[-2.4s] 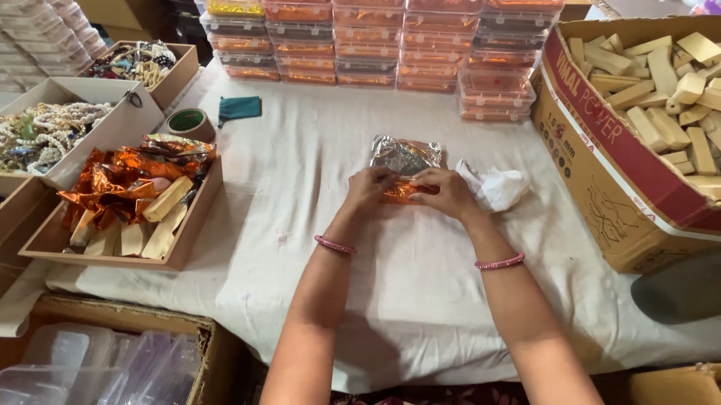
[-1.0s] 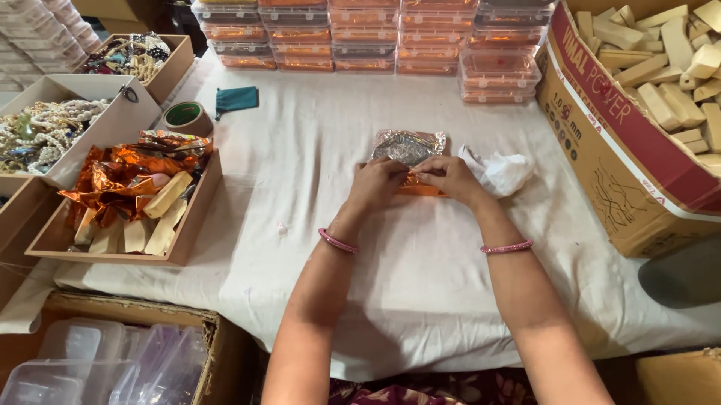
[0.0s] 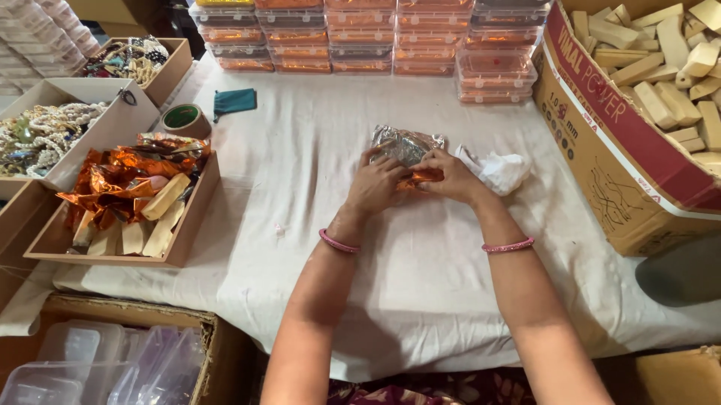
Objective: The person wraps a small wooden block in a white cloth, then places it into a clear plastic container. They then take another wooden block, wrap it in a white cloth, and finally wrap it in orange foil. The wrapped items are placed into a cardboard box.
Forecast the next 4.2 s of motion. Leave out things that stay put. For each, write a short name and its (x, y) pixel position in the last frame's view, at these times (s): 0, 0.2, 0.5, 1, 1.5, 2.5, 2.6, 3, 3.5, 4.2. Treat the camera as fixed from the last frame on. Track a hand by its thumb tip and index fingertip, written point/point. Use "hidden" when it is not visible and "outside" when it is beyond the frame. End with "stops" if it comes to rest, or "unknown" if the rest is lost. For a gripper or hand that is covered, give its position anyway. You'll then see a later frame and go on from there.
orange foil packet: (410, 160) (409, 156) (413, 167) (414, 176) (408, 173) (413, 173) (410, 172) (407, 172) (408, 174) (412, 178)
left hand: (414, 187)/(409, 169) (409, 188)/(410, 165) (407, 185)/(409, 167) (410, 177)/(398, 172) (397, 185)/(396, 170) (397, 175)/(391, 170) (396, 174)/(391, 170) (386, 166)/(388, 165) (381, 162)/(380, 157) (382, 161)/(378, 156)
right hand: (420, 190)/(412, 169) (420, 180)/(413, 164) (427, 170)/(421, 163) (427, 169)/(421, 164) (427, 187)/(420, 171) (429, 171)/(431, 153) (426, 181)/(424, 166) (425, 173)/(419, 166) (423, 171)/(424, 170) (437, 165)/(440, 160)

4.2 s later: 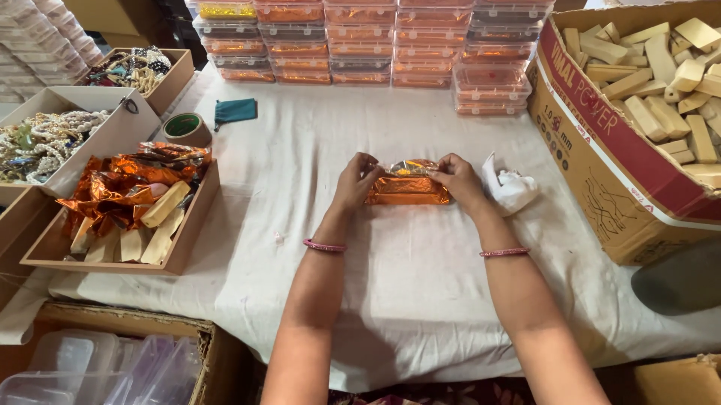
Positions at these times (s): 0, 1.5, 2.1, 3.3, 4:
left hand: (379, 168)/(374, 163) (390, 182)/(384, 181) (387, 182)/(386, 181) (388, 180)/(388, 178) (399, 193)/(400, 168)
right hand: (433, 172)/(436, 168) (426, 179)/(426, 177) (427, 183)/(426, 179) (415, 201)/(419, 183) (418, 195)/(419, 181)

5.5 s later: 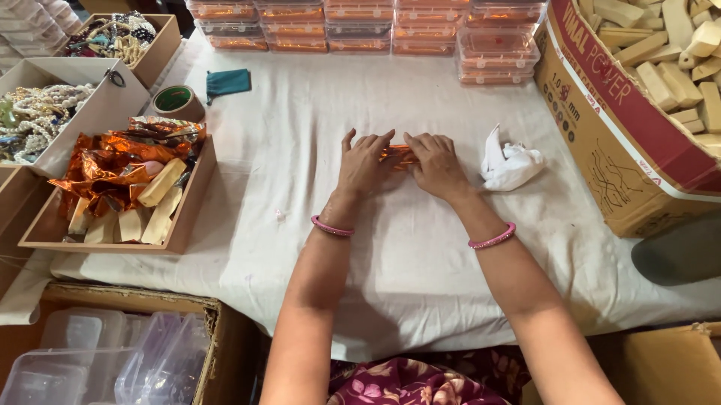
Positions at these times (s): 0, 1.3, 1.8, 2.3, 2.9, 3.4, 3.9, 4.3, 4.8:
left hand: (397, 160)/(392, 131) (383, 152)/(384, 145) (388, 151)/(388, 148) (355, 147)/(365, 152) (388, 160)/(385, 160) (387, 156)/(393, 152) (388, 158)/(391, 155) (381, 168)/(383, 161) (35, 398)/outside
right hand: (414, 166)/(405, 136) (406, 166)/(403, 152) (415, 166)/(397, 149) (414, 164)/(399, 155) (412, 165)/(400, 154) (412, 164)/(401, 149) (411, 161)/(405, 147) (412, 159)/(400, 148) (404, 152)/(393, 147)

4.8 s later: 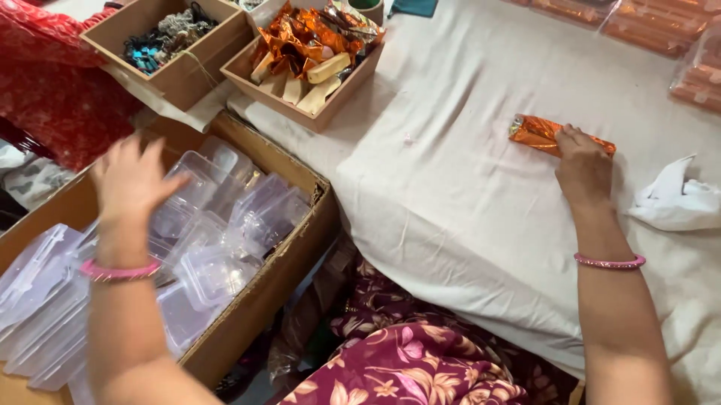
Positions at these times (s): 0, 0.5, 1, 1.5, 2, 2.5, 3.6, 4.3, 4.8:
orange foil packet: (554, 136) (560, 135) (560, 142) (560, 141) (588, 147) (613, 136) (539, 142) (519, 154) (509, 161)
clear plastic hinged container: (180, 197) (180, 197) (173, 195) (99, 132) (447, 87) (527, 140) (528, 152) stops
left hand: (193, 182)/(162, 144) (254, 234)/(239, 222) (199, 188)/(166, 172) (63, 137)/(37, 130) (501, 92)/(505, 88) (524, 120)/(526, 101) (522, 143)/(528, 134) (501, 159)/(505, 136) (495, 148)/(494, 136)
right hand: (569, 147)/(560, 135) (572, 146)/(562, 131) (572, 153)/(563, 137) (571, 149)/(563, 135) (602, 158)/(594, 141) (619, 155)/(628, 139) (543, 157)/(548, 132) (524, 169)/(541, 144) (531, 172)/(535, 161)

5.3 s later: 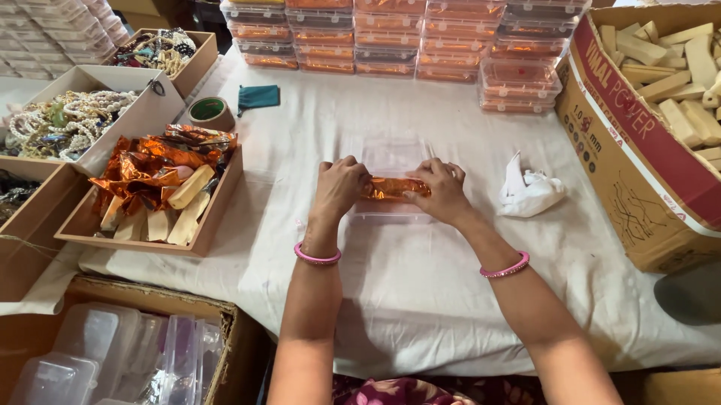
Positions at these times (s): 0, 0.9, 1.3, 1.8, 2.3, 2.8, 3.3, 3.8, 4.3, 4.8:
orange foil packet: (392, 189) (388, 186) (391, 184) (465, 149) (443, 104) (448, 67) (497, 35) stops
clear plastic hinged container: (392, 196) (392, 196) (394, 187) (468, 148) (444, 102) (448, 62) (496, 38) stops
left hand: (370, 176)/(366, 179) (349, 146)/(333, 135) (324, 141)/(352, 156) (410, 201)/(403, 172) (409, 203)/(407, 179) (407, 197)/(403, 175) (461, 161)/(437, 157) (475, 177)/(457, 176) (468, 179)/(451, 179) (467, 181)/(452, 180)
right hand: (408, 197)/(408, 178) (436, 160)/(443, 142) (392, 219)/(402, 213) (465, 175)/(469, 169) (446, 130)/(445, 125) (451, 105)/(441, 79) (700, 63)/(704, 70) (647, 126)/(659, 101) (641, 131)/(676, 122) (647, 143)/(664, 145)

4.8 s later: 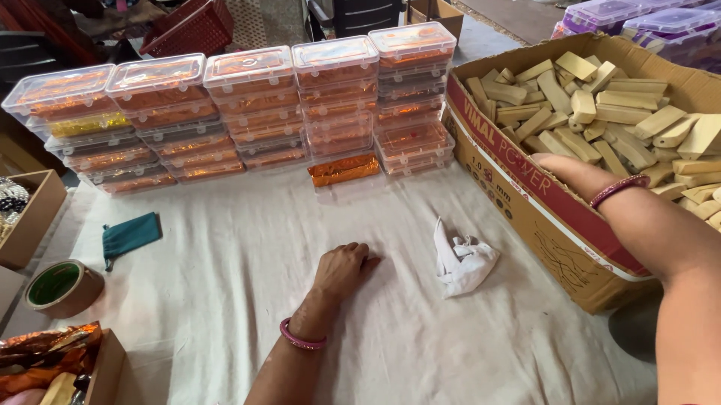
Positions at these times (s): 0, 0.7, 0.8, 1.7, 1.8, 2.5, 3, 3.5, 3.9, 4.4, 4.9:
crumpled white cloth: (464, 263) (464, 263) (464, 263) (464, 263) (464, 263) (464, 263) (464, 263) (327, 295) (319, 270) (328, 285) (346, 256)
small wooden block: hidden hidden hidden hidden hidden (361, 187) (336, 272) (327, 282) (341, 291) (329, 256) (343, 268)
small wooden block: hidden hidden hidden hidden hidden (413, 181) (349, 230) (324, 248) hidden hidden hidden
left hand: (377, 259)/(364, 261) (378, 258)/(363, 260) (378, 257)/(363, 260) (377, 256)/(362, 258) (378, 255)/(362, 258) (315, 182)/(328, 176) (344, 264)/(317, 224) (341, 260)/(326, 240) (326, 262)/(340, 242) (316, 246)/(331, 233) (336, 245)/(350, 238)
right hand: (520, 164)/(534, 161) (541, 152)/(538, 144) (540, 151)/(538, 143) (526, 139)/(531, 128) (526, 137)/(531, 127) (379, 183)/(385, 160) (388, 203)/(401, 172) (328, 270)/(329, 260) (319, 271)/(319, 243) (320, 297)/(320, 265) (343, 242)/(347, 219)

